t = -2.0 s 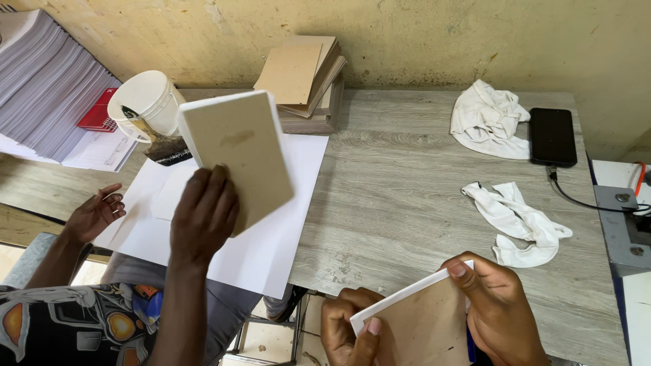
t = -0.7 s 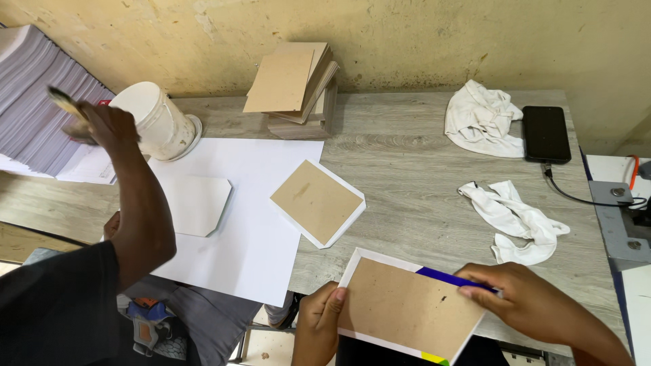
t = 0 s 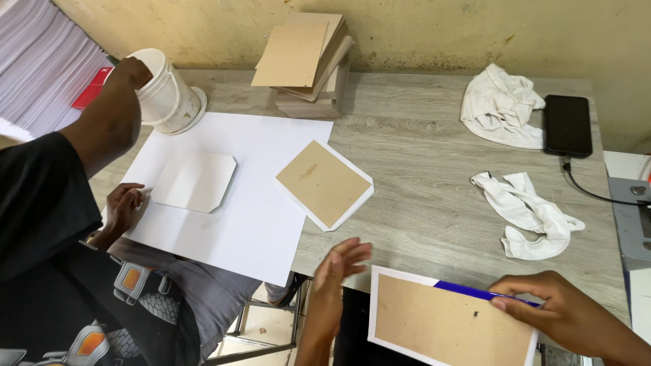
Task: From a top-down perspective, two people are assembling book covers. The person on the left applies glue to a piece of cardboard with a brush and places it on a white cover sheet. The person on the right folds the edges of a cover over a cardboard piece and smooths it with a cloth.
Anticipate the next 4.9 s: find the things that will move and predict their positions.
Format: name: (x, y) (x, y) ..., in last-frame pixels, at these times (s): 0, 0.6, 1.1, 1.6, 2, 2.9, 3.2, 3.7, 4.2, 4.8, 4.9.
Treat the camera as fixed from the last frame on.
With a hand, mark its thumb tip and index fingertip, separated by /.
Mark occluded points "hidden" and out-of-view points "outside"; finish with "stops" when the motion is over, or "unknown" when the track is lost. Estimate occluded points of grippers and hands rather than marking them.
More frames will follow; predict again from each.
cardboard book cover with colored edges and a small dark spot: (453, 320) (461, 326) (451, 337) (452, 351) (441, 349) (422, 354) (419, 355) (413, 355) (406, 346) (396, 345) (396, 342)
left hand: (343, 257)/(363, 243) (390, 277)/(409, 275) (443, 312)/(440, 291) (434, 332)/(435, 331) (422, 333)/(418, 335) (432, 313)/(424, 327) (428, 313)/(427, 323) (417, 310)/(404, 325) (393, 298)/(383, 312) (366, 291)/(370, 309) (364, 292)/(367, 307)
right hand: (491, 302)/(484, 311) (511, 307)/(493, 313) (464, 317)/(457, 311) (461, 319)/(463, 320) (450, 314)/(449, 313) (445, 312)/(444, 314) (445, 310)/(442, 311) (424, 314)/(416, 309) (464, 301)/(449, 290) (438, 348)/(432, 339) (437, 347)/(430, 341)

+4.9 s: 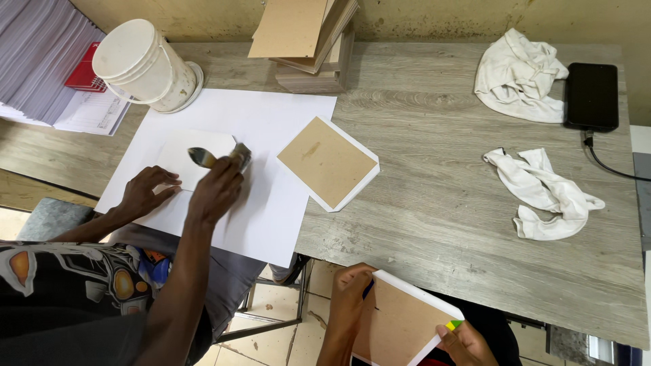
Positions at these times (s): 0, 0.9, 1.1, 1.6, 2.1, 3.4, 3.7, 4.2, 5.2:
cardboard book cover with colored edges and a small dark spot: (402, 323) (436, 328) (437, 332) (445, 330) (445, 326) (436, 322) (436, 332) (439, 312) (443, 265)
left hand: (369, 274)/(373, 289) (432, 294)/(434, 291) (431, 292)/(432, 296) (444, 287)/(441, 290) (435, 282)/(429, 298) (389, 283)/(404, 287) (393, 286)/(385, 306) (405, 261)/(412, 245) (443, 216)/(441, 190)
right hand: (443, 327)/(435, 321) (440, 303)/(435, 308) (442, 305)/(434, 308) (446, 301)/(445, 308) (445, 303)/(445, 307) (487, 277)/(475, 269) (483, 293)/(468, 300) (484, 262)/(473, 254) (444, 214)/(454, 192)

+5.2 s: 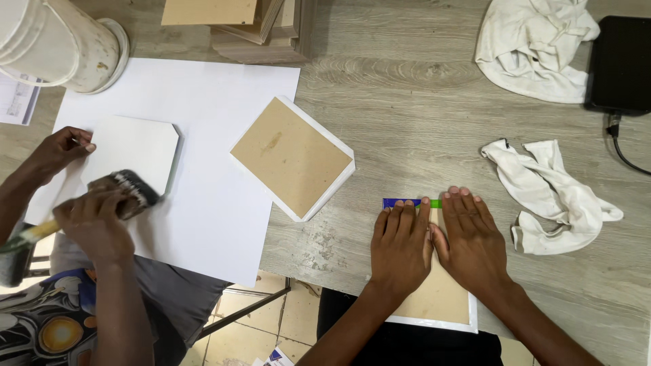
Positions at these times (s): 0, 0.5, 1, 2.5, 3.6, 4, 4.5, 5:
cardboard book cover with colored edges and a small dark spot: (427, 264) (385, 271) (390, 265) (389, 261) (443, 191) (443, 191) (440, 166) (448, 139)
cardboard book cover with colored edges and a glue smear: (292, 158) (292, 158) (292, 158) (292, 158) (292, 158) (288, 152) (281, 147) (412, 301)
long narrow white cloth: (550, 195) (550, 195) (484, 177) (568, 215) (600, 229) (648, 206) outside outside
left hand: (428, 230)/(427, 199) (418, 252)/(431, 230) (406, 250)/(415, 236) (311, 286)/(329, 297) (265, 238)/(277, 236) (266, 219)/(271, 213) (279, 195)/(267, 177) (377, 282)/(398, 271)
right hand: (430, 222)/(442, 196) (482, 268)/(493, 240) (412, 216)/(414, 219) (596, 256)/(592, 252) (534, 202)/(528, 208) (620, 185)/(612, 183) (440, 212)/(474, 174) (436, 302)/(421, 248)

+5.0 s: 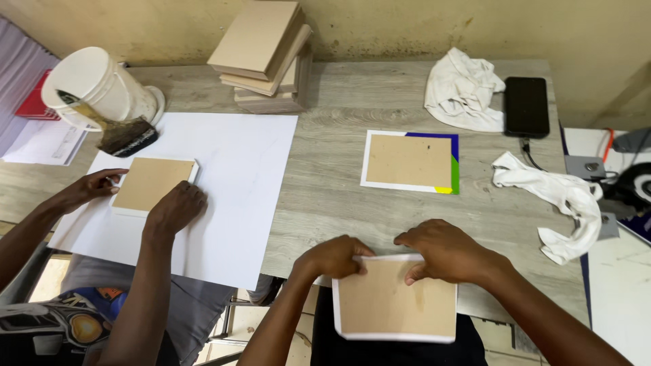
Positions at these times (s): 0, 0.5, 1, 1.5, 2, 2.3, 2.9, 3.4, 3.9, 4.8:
cardboard book cover with colored edges and a glue smear: (395, 298) (406, 262) (397, 271) (401, 275) (401, 274) (400, 272) (398, 275) (399, 274) (402, 276) (405, 273)
long narrow white cloth: (557, 200) (557, 200) (557, 200) (501, 199) (490, 200) (496, 205) (495, 203) (494, 203) (476, 192) (446, 181)
left hand: (362, 271)/(378, 264) (383, 222)/(385, 214) (431, 268)/(442, 244) (426, 271)/(435, 250) (421, 263)/(426, 253) (425, 269)/(432, 236) (425, 267)/(427, 236) (426, 264)/(421, 227) (417, 252)/(403, 220) (388, 238)/(391, 234)
right hand: (409, 282)/(395, 241) (443, 246)/(444, 221) (443, 269)/(456, 253) (435, 229)/(430, 225) (426, 242)/(419, 242) (461, 261)/(453, 265) (435, 248)/(432, 249) (452, 258)/(438, 253) (421, 239)/(414, 242) (380, 210)/(379, 217)

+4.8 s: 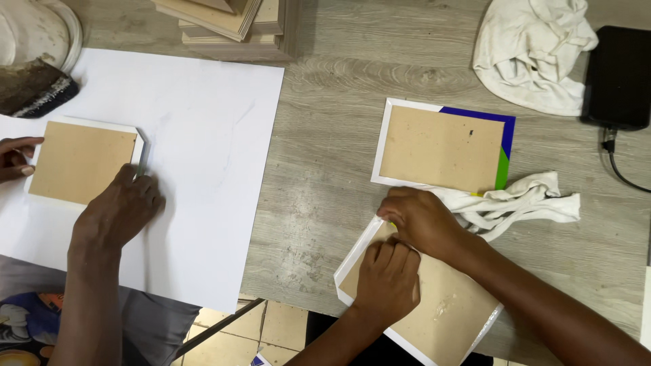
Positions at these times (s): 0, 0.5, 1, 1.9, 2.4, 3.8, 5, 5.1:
cardboard book cover with colored edges and a glue smear: (418, 293) (417, 291) (423, 304) outside (445, 297) (417, 301) stops
long narrow white cloth: (506, 203) (530, 218) (589, 242) (628, 257) (628, 257) (553, 243) (546, 242) (543, 240)
left hand: (406, 263)/(410, 259) (404, 267)/(412, 255) (401, 286)/(407, 259) (411, 348)/(425, 330) (384, 259)/(392, 240) (422, 284)/(453, 268) (445, 289)/(439, 254) (444, 288)/(438, 254)
right hand: (393, 213)/(392, 223) (413, 228)/(404, 235) (568, 311)/(552, 307) (469, 354)/(459, 315) (471, 288)/(462, 238) (452, 246)/(453, 239) (476, 271)/(459, 263) (473, 269)/(457, 267)

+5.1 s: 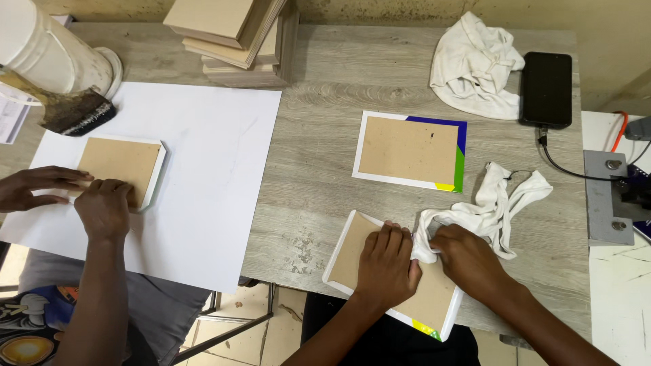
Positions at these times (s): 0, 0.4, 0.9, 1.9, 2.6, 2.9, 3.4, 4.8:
cardboard book cover with colored edges and a glue smear: (395, 276) (394, 275) (390, 279) (387, 280) (406, 327) (434, 361) outside (424, 328)
long narrow white cloth: (485, 211) (481, 206) (474, 210) (557, 236) (577, 259) stops
left hand: (414, 261)/(407, 233) (406, 258)/(401, 230) (401, 264)/(383, 228) (375, 294)/(370, 294) (311, 321)/(341, 294) (366, 316)/(366, 326) (384, 333)/(386, 337) (358, 323)/(371, 299)
right hand: (444, 253)/(431, 253) (453, 229)/(452, 219) (422, 245)/(413, 237) (500, 252)/(505, 246) (369, 267)/(371, 278) (377, 311)/(380, 317) (399, 316)/(396, 320) (499, 271)/(483, 288)

